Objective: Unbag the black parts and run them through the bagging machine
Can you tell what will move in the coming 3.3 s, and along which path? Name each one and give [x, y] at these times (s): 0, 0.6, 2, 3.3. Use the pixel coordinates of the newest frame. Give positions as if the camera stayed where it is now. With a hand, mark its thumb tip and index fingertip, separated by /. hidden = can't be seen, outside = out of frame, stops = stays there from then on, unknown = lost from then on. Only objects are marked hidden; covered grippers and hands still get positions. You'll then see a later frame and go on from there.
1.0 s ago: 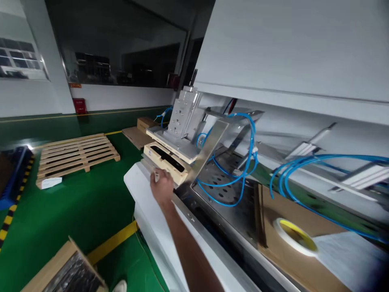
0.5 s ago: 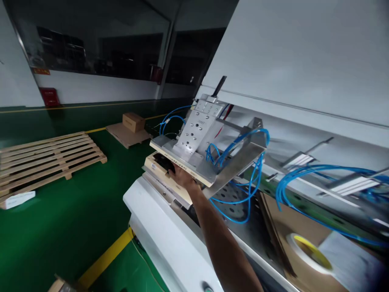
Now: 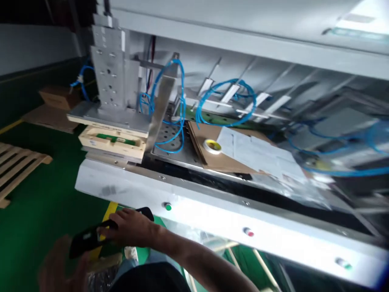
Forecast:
black plastic switch panel: [109, 231] [208, 207] [212, 203] [213, 204]
right hand: [110, 232]/[99, 223] [215, 231]/[214, 225] [227, 225]/[221, 216] [206, 201]/[203, 189]

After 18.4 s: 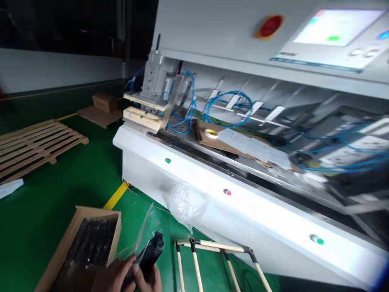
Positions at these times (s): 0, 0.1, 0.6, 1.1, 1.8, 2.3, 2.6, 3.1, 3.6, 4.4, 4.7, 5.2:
black plastic switch panel: [146, 258] [158, 252] [230, 205] [226, 174] [215, 171] [221, 170] [221, 172] [223, 165] [214, 170] [194, 140] [158, 134] [146, 108]
clear plastic bag: [145, 238] [164, 234] [264, 153] [222, 139] [210, 123] stops
left hand: [131, 276]/[140, 254] [141, 266]/[149, 249] [194, 171]/[191, 177] [181, 162]/[180, 167] [172, 157]/[179, 157] [169, 159]/[174, 159] [167, 158]/[171, 160] [168, 151]/[172, 149] [169, 155]/[177, 150] [179, 160]/[179, 147] [152, 142]/[152, 131] [147, 167]/[148, 159]
right hand: [141, 261]/[143, 253] [149, 255]/[149, 247] [226, 199]/[213, 203] [219, 168]/[214, 174] [209, 169]/[211, 172] [214, 167]/[217, 172] [215, 169]/[216, 173] [215, 164]/[217, 168] [210, 172]/[212, 167] [196, 144]/[203, 137] [160, 143]/[159, 132] [148, 113]/[151, 114]

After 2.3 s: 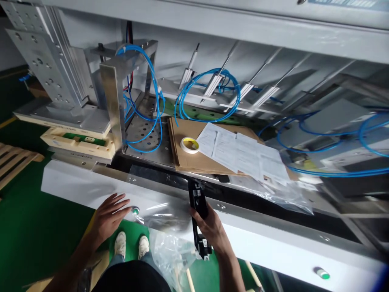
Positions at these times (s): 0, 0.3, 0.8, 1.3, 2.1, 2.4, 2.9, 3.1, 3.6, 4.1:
black plastic switch panel: [199, 219] [200, 219] [201, 219] [190, 212] [148, 195] [87, 188] [70, 126] [73, 128] [79, 134] [79, 134]
left hand: [123, 210]/[131, 210] [119, 211]/[125, 212] [119, 197]/[124, 195] [125, 197]/[135, 188] [133, 221]/[132, 196] [85, 197]/[82, 176] [101, 215]/[100, 201] [95, 213]/[97, 201] [72, 152]/[70, 142] [74, 157]/[68, 147]
right hand: [190, 207]/[195, 208] [191, 207]/[193, 207] [191, 210]/[194, 208] [185, 211]/[188, 193] [152, 201]/[166, 174] [99, 194]/[97, 173] [80, 130]/[89, 128] unknown

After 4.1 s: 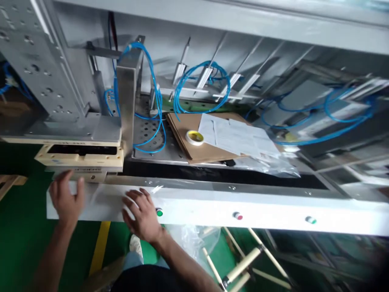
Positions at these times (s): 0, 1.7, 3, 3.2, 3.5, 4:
left hand: [82, 176]/[72, 167] [160, 227]/[156, 215] [151, 210]/[155, 204] [156, 204]/[155, 189] [155, 206]/[155, 190] [153, 211]/[148, 196]

